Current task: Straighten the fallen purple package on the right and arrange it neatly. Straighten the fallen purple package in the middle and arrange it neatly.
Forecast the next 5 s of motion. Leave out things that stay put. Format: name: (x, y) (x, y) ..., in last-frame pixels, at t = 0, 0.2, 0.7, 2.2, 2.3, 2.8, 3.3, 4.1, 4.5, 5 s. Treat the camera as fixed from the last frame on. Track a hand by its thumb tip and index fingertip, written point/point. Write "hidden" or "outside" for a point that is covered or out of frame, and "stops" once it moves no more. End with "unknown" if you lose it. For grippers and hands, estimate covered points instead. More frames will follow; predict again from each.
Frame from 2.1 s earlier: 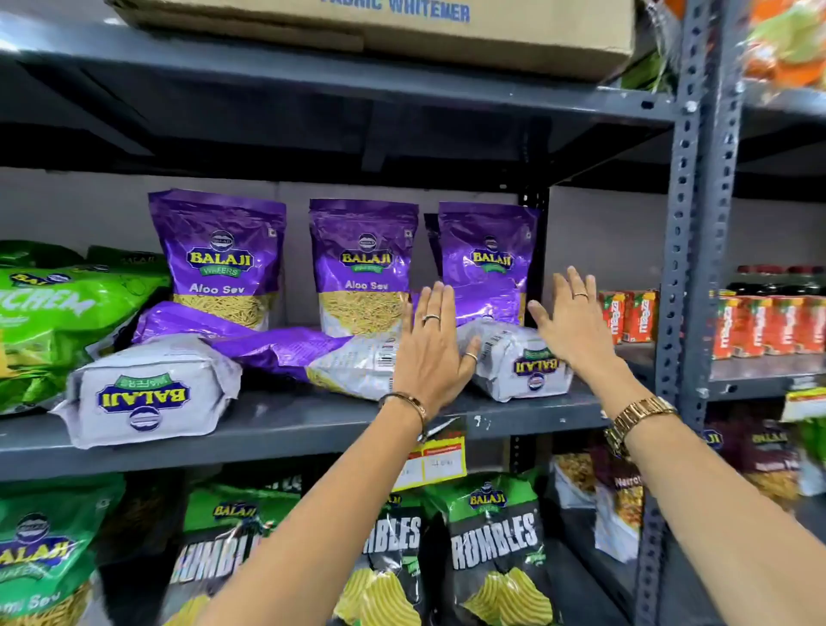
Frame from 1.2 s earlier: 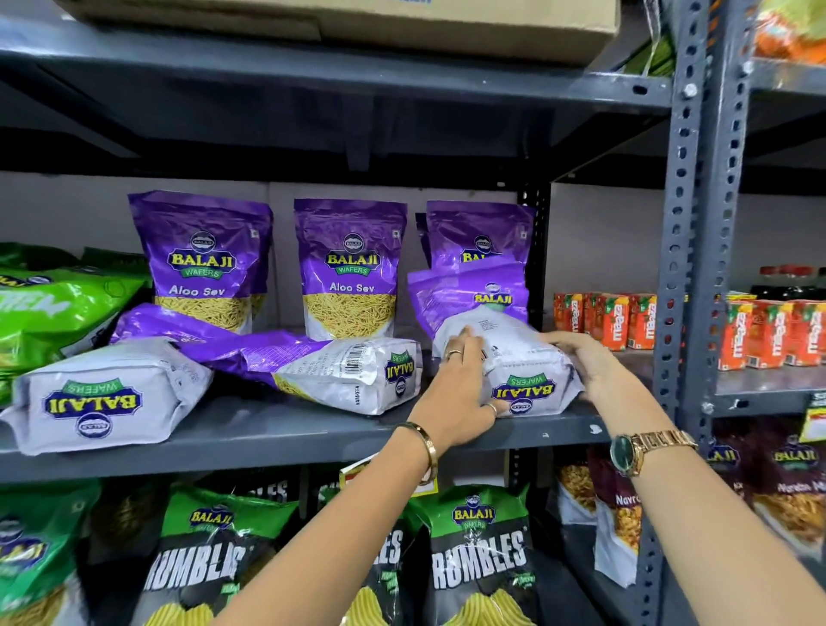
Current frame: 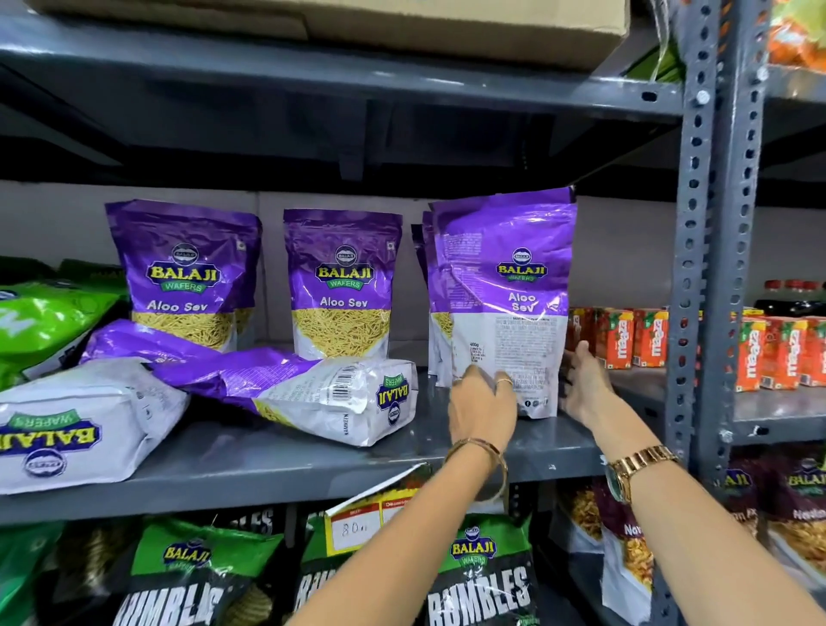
purple Balaji Aloo Sev pouch: (507, 306) (508, 305) (503, 311) (538, 311) (539, 312) (549, 311) stops
purple Balaji Aloo Sev pouch: (303, 392) (303, 392) (303, 392) (303, 392) (303, 392) (303, 392) (306, 387) (329, 308) (320, 309) (335, 309)
left hand: (499, 367)/(497, 389) (505, 368)/(498, 384) (479, 333)/(484, 355) (496, 424)/(483, 406) (473, 403)/(469, 380) (324, 369)/(243, 360) (320, 371)/(284, 398) (317, 359)/(298, 288) (240, 300)/(286, 315) (313, 356)/(321, 378)
right hand: (576, 343)/(544, 347) (552, 339)/(529, 348) (532, 340)/(533, 360) (584, 351)/(580, 358) (595, 348)/(604, 347) (407, 317)/(419, 308) (384, 353)/(381, 359) (357, 390)/(365, 356) (353, 367)/(365, 347) (325, 391)/(344, 352)

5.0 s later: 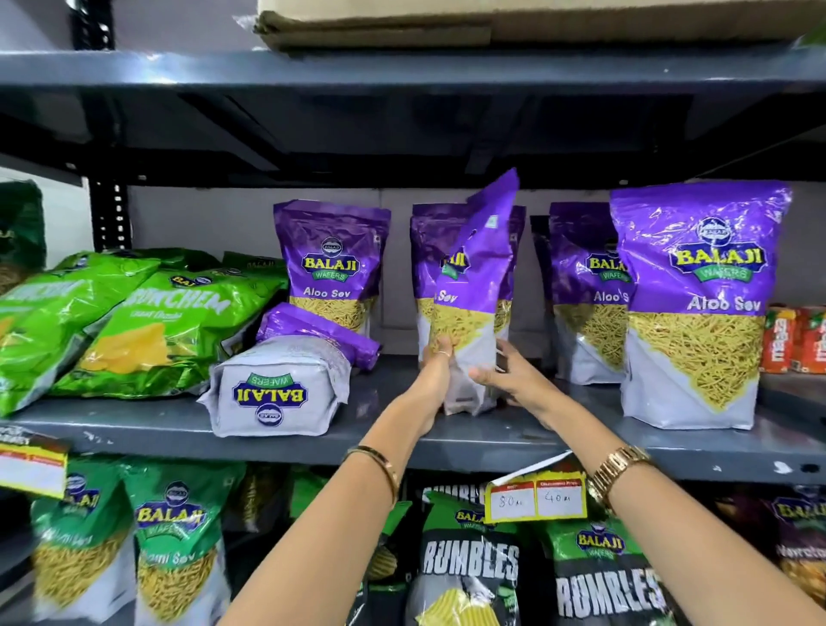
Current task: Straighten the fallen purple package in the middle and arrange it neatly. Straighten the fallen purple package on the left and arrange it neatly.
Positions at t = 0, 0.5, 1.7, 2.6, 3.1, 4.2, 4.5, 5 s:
purple Balaji Aloo Sev pouch: (283, 374) (283, 374) (283, 374) (283, 374) (276, 376) (321, 299) (322, 296) (304, 300)
left hand: (448, 343)/(443, 364) (426, 333)/(392, 343) (458, 382)/(413, 364) (313, 345)/(292, 307) (280, 359)/(269, 351) (314, 388)/(311, 328) (306, 354)/(308, 349) (266, 308)/(303, 338)
right hand: (467, 375)/(478, 341) (466, 370)/(474, 346) (493, 377)/(494, 365) (393, 373)/(391, 359) (345, 343)/(328, 363) (377, 331)/(360, 328) (372, 319)/(363, 333) (321, 344)/(337, 347)

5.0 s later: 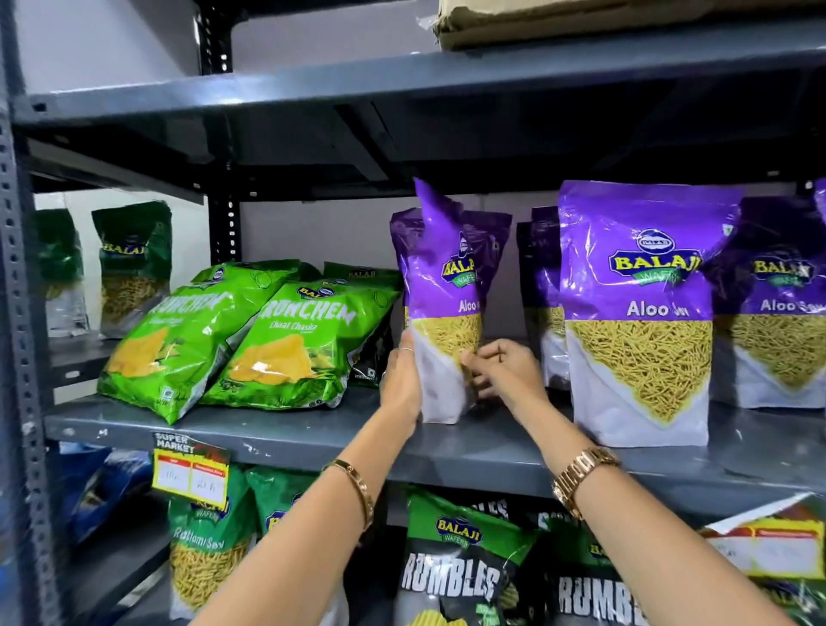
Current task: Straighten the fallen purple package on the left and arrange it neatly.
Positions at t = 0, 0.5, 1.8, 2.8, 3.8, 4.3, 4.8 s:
purple Balaji Aloo Sev pouch: (445, 310) (440, 304) (436, 306) (429, 309) stops
left hand: (409, 319)/(436, 350) (467, 390)/(416, 355) (404, 407)/(384, 382) (607, 426)/(571, 382) (635, 417)/(569, 358) (817, 449)/(810, 412) outside
right hand: (459, 356)/(476, 359) (466, 338)/(482, 331) (469, 396)/(482, 376) (672, 361)/(684, 363) (799, 304)/(787, 293) outside outside

